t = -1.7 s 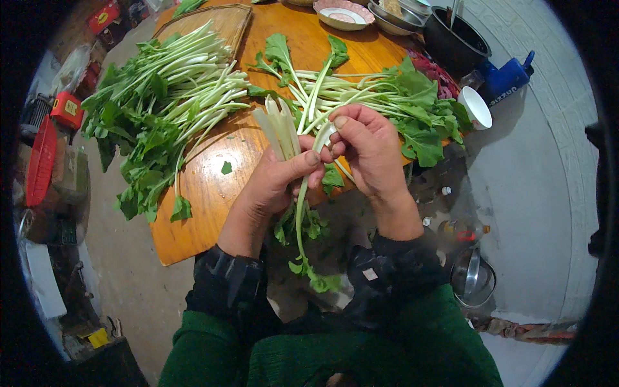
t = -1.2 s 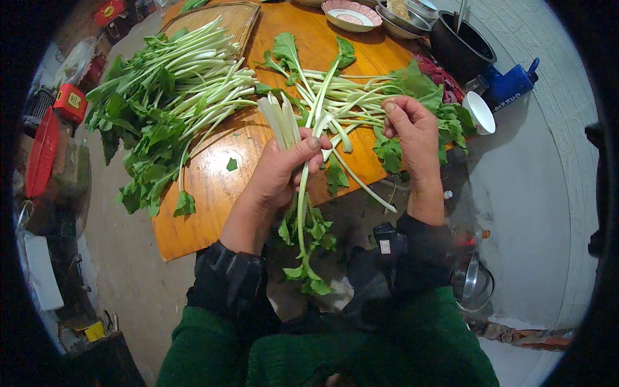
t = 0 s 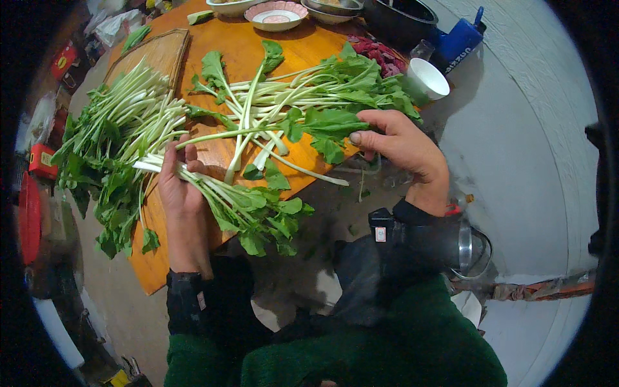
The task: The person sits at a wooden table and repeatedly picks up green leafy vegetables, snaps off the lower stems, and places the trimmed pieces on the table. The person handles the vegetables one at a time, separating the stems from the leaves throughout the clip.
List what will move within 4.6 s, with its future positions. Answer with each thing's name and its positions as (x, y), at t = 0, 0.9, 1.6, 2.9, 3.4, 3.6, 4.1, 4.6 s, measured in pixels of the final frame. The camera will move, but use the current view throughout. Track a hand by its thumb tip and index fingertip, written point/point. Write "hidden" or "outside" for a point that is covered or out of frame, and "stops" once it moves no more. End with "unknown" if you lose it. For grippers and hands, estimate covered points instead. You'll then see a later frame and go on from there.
bunch of leafy greens: (219, 193) (218, 188) (211, 192) (232, 198) (229, 202) (235, 204) (240, 201) (228, 199)
leafy vegetable stalk: (266, 129) (264, 112) (219, 223) hidden hidden hidden hidden hidden
leafy vegetable stalk: hidden hidden hidden (313, 12) (346, 239) (269, 209) (260, 197) (236, 152)
left hand: (167, 147)/(174, 141) (166, 149)/(175, 140) (172, 147)/(181, 147) (232, 150)/(243, 149) (229, 152)/(238, 156) (249, 166)/(257, 162) (257, 166)/(260, 163) (209, 148)/(215, 139)
right hand: (359, 139)/(351, 133) (367, 92)/(359, 91) (402, 91)/(403, 95) (332, 72)/(343, 46) (456, 80)/(428, 63) (280, 109)/(282, 118) (252, 122)/(253, 128) (250, 150)/(243, 151)

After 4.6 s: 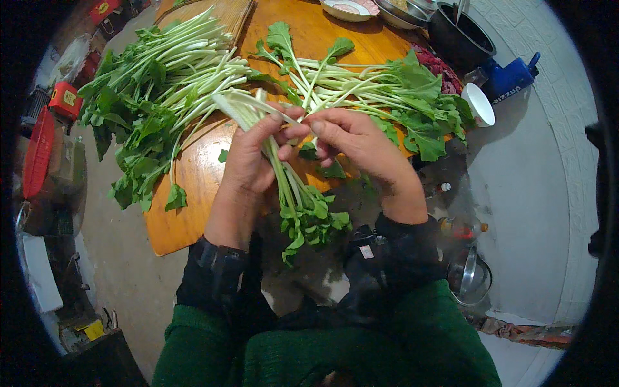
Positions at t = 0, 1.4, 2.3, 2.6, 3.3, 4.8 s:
bunch of leafy greens: (280, 172) (259, 171) (268, 174) (272, 174) (276, 177) (178, 116)
leafy vegetable stalk: (302, 126) (280, 170) hidden hidden hidden hidden
leafy vegetable stalk: (336, 101) (336, 101) (324, 101) (413, 67) (311, 162) hidden
left hand: (274, 114)/(279, 107) (234, 108)/(246, 100) (267, 112)/(267, 116) (268, 111)/(270, 120) (280, 113)/(289, 110) (219, 106)/(213, 70)
right hand: (320, 128)/(308, 126) (375, 129)/(383, 134) (329, 104)/(328, 96) (402, 70)/(401, 64) (297, 148)/(306, 152) (395, 144)/(385, 140)

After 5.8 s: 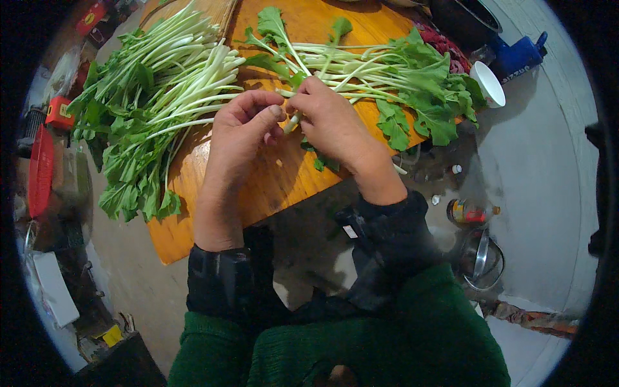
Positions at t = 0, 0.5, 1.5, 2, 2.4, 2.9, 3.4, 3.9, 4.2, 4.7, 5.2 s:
leafy vegetable stalk: (322, 74) (448, 40) (313, 161) (306, 169) (279, 101) (253, 87) (229, 136) (248, 151) (262, 152) (286, 169) (284, 167)
leafy vegetable stalk: (337, 126) (337, 126) (337, 126) (337, 126) (337, 126) (337, 126) (337, 126) (333, 122) (327, 96) (467, 61) (329, 173)
left hand: (278, 108)/(279, 100) (274, 97)/(278, 85) (328, 129)/(328, 132) (327, 140)/(323, 141) (225, 82)/(231, 82) (172, 100)/(179, 98) (159, 104)/(165, 99) (207, 93)/(210, 92) (235, 89)/(232, 106) (286, 98)/(308, 125) (282, 98)/(298, 97)
right hand: (304, 117)/(292, 106) (438, 51)/(449, 32) (336, 88)/(323, 79) (367, 69)/(354, 77) (318, 136)/(306, 127) (363, 97)/(355, 103) (393, 210)/(355, 178) (351, 134)/(360, 130) (356, 118)/(356, 118) (384, 78)/(394, 65) (327, 124)/(313, 119)

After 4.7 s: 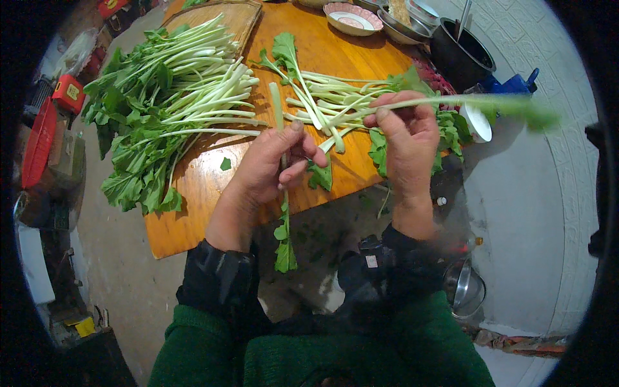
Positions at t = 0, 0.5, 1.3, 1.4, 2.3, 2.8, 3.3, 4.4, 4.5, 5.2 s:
leafy vegetable stalk: (284, 184) (280, 182) (287, 179) (283, 183) (269, 177) (256, 166) (236, 152) (236, 156) (234, 157) (237, 163)
leafy vegetable stalk: (450, 100) (323, 190) (309, 189) (308, 192) (299, 175) (281, 160) (268, 142) (236, 178) (234, 184) (220, 194)
left hand: (294, 120)/(309, 145) (290, 119)/(303, 120) (320, 146)/(319, 151) (311, 135)/(312, 138) (281, 116)/(278, 125) (236, 101)/(242, 103) (191, 101)/(201, 95) (179, 105)/(187, 98) (181, 104)/(190, 97) (216, 103)/(230, 101)
right hand: (379, 111)/(388, 101) (326, 146)/(315, 141) (370, 102)/(357, 110) (344, 122)/(337, 123) (331, 153)/(332, 150) (307, 196)/(300, 181) (321, 211)/(307, 186) (373, 162)/(360, 146) (373, 174)/(358, 159) (321, 129)/(330, 117)

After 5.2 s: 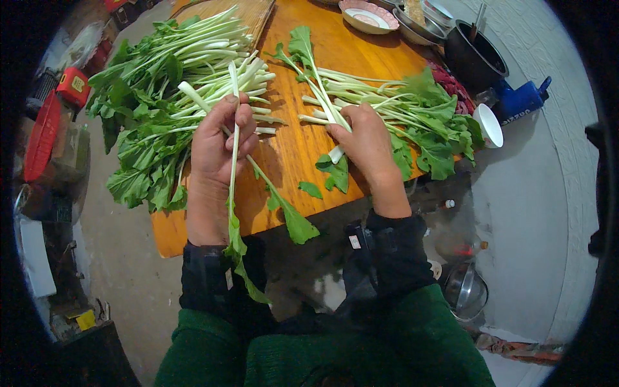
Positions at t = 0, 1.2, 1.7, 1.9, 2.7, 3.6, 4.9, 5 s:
leafy vegetable stalk: (251, 163) (268, 167) (313, 174) (313, 174) (310, 181) (272, 158) (271, 154) (277, 151)
leafy vegetable stalk: (232, 193) (258, 182) (326, 182) (309, 187) (312, 199) (280, 178) (274, 172) (280, 170)
leafy vegetable stalk: (321, 89) (386, 76) (378, 101) (380, 107) (335, 182) (327, 132) (252, 191) (243, 195)
left hand: (230, 98)/(245, 97) (253, 100)/(263, 99) (329, 132)/(333, 131) (321, 124)/(330, 123) (328, 129)/(338, 132) (250, 95)/(259, 95) (215, 99)/(225, 107) (222, 98)/(233, 107)
right hand: (337, 128)/(346, 117) (398, 118)/(401, 105) (383, 106)/(373, 84) (378, 113)/(372, 84) (345, 142)/(351, 141) (360, 143)/(343, 136) (408, 155)/(399, 147) (398, 133)/(398, 125)

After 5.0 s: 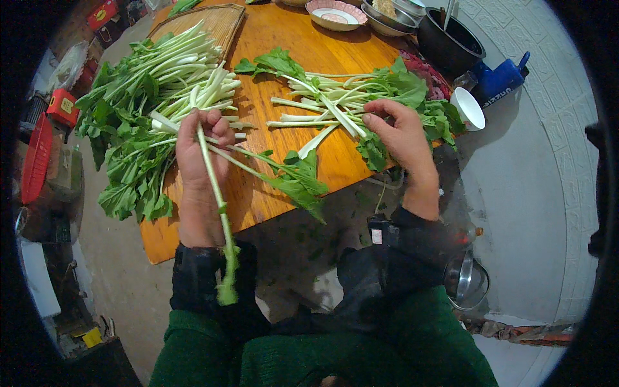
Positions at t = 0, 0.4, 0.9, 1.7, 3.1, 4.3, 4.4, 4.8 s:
leafy vegetable stalk: (247, 154) (252, 165) (266, 174) hidden hidden hidden hidden hidden
leafy vegetable stalk: (251, 171) (259, 182) (269, 190) hidden hidden hidden hidden hidden
leafy vegetable stalk: (220, 198) (250, 197) (270, 198) (267, 183) hidden hidden hidden hidden
leafy vegetable stalk: (319, 94) (317, 95) (358, 55) (314, 86) (278, 130) (249, 185) (247, 190) (268, 194)
left hand: (192, 109)/(202, 116) (223, 110)/(221, 119) (250, 111)/(255, 123) (288, 157)/(302, 128) (201, 110)/(214, 104) (195, 102)/(208, 114) (206, 105)/(216, 116) (271, 121)/(270, 133)
right hand: (365, 124)/(366, 116) (360, 128)/(364, 126) (356, 107)/(356, 109) (290, 165)/(300, 175) (348, 151)/(342, 143) (371, 187)/(362, 180) (371, 190)/(359, 179) (348, 120)/(352, 115)

